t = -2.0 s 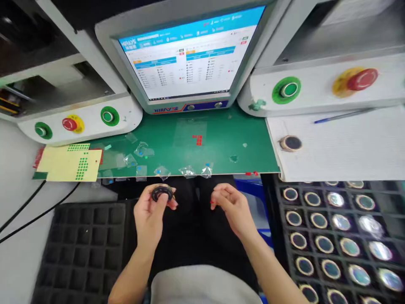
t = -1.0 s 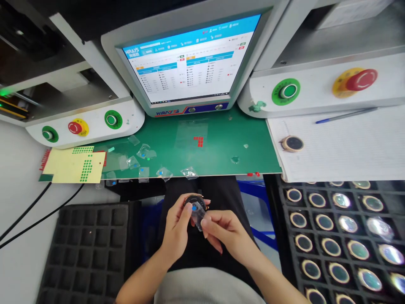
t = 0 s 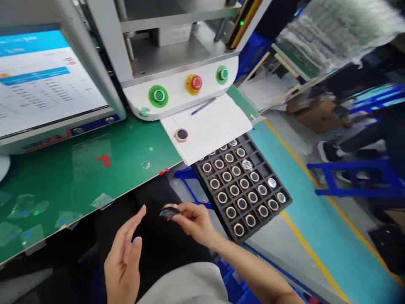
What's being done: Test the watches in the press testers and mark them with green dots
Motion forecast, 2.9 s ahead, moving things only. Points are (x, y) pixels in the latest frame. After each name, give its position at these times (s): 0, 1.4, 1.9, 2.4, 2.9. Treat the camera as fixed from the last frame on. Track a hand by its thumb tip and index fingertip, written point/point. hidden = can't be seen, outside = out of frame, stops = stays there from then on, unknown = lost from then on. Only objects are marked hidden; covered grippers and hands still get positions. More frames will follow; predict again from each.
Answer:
rose-gold round watch: (169, 213) (259, 177) stops
rose-gold round watch: (182, 134) (182, 134) (180, 140) (128, 224) (130, 261)
left hand: (137, 232)/(140, 215) (134, 248)/(146, 242) (115, 257)/(129, 250) (94, 253)/(126, 241) (119, 279)/(112, 271)
right hand: (169, 214)/(172, 217) (191, 134)/(190, 129) (170, 142)/(178, 125) (110, 250)/(116, 211) (134, 266)/(123, 259)

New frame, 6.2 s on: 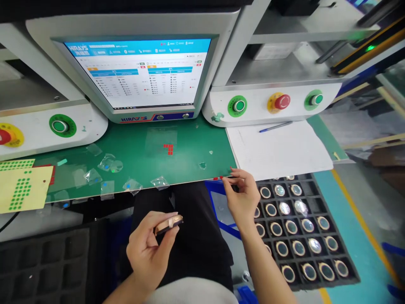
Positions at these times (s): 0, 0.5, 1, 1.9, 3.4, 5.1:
rose-gold round watch: (168, 225) (169, 231) outside (45, 245) (88, 293) hidden
clear protective film: (160, 182) (160, 182) (160, 182) (164, 184) (156, 227) hidden
right hand: (225, 178)/(231, 177) (225, 178)/(237, 170) (204, 233)/(197, 213) (152, 198)/(142, 187) unknown

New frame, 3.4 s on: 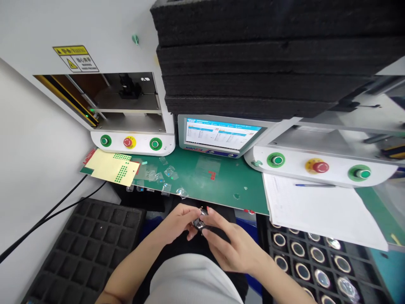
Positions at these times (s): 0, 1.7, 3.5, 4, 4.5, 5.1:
left hand: (207, 210)/(205, 228) outside outside outside outside outside

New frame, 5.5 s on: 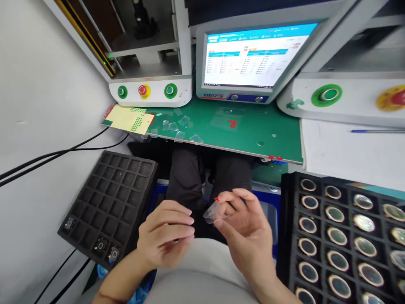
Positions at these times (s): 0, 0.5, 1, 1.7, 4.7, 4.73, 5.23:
clear protective film: (213, 213) (222, 207) (217, 192) (219, 177) (228, 150) stops
clear protective film with blue dot: hidden hidden hidden hidden (117, 190) (127, 189) (205, 169)
small red sticker: (216, 199) (233, 180) (225, 165) (228, 148) (192, 159) (191, 159) (205, 161)
left hand: (194, 230)/(198, 234) (225, 207)/(222, 206) (213, 180)/(215, 184) (212, 162)/(214, 153) (109, 186)/(110, 191) (119, 184)/(119, 189) (202, 163)/(203, 166)
right hand: (216, 217)/(233, 194) (233, 201)/(259, 186) (223, 184)/(244, 170) (226, 164)/(241, 155) unknown

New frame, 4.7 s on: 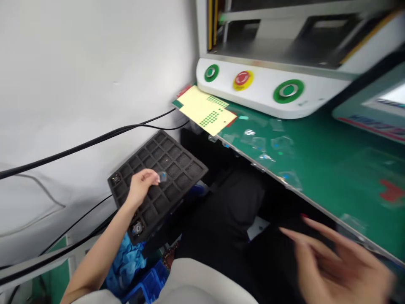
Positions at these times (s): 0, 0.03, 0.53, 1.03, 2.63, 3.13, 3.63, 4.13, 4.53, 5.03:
rose-gold round watch: hidden hidden hidden hidden (131, 213) (235, 240) hidden hidden hidden outside
clear protective film with blue dot: (163, 177) (173, 182) (323, 253) outside hidden outside stops
small red sticker: (291, 213) (290, 213) (330, 242) hidden hidden (255, 228) (389, 285) hidden hidden hidden
left hand: (158, 172)/(157, 175) (169, 176)/(166, 180) (324, 245)/(323, 250) outside (136, 212)/(133, 208) (219, 231)/(223, 211) (340, 288)/(327, 275) outside/(341, 293) outside/(401, 294) outside

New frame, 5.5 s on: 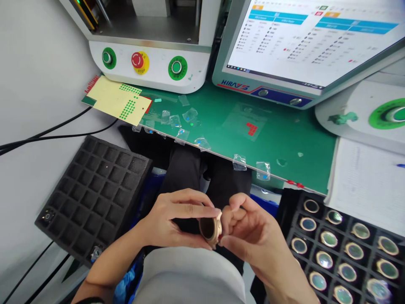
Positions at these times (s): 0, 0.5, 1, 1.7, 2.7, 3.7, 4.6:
rose-gold round watch: (211, 228) (212, 233) (193, 196) (206, 224) (225, 232) (223, 128) hidden
small red sticker: hidden (216, 236) (212, 228) (207, 217) (232, 232) hidden hidden
left hand: (215, 250)/(228, 214) (208, 264)/(222, 209) (188, 182)/(200, 197) (206, 220)/(217, 229) (228, 235)/(243, 228) (225, 128)/(224, 122) (237, 131)/(239, 122)
right hand: (219, 236)/(232, 212) (223, 238)/(219, 205) (259, 206)/(249, 201) (231, 223)/(228, 207) (235, 220)/(223, 219) (255, 119)/(250, 121) (247, 121)/(245, 121)

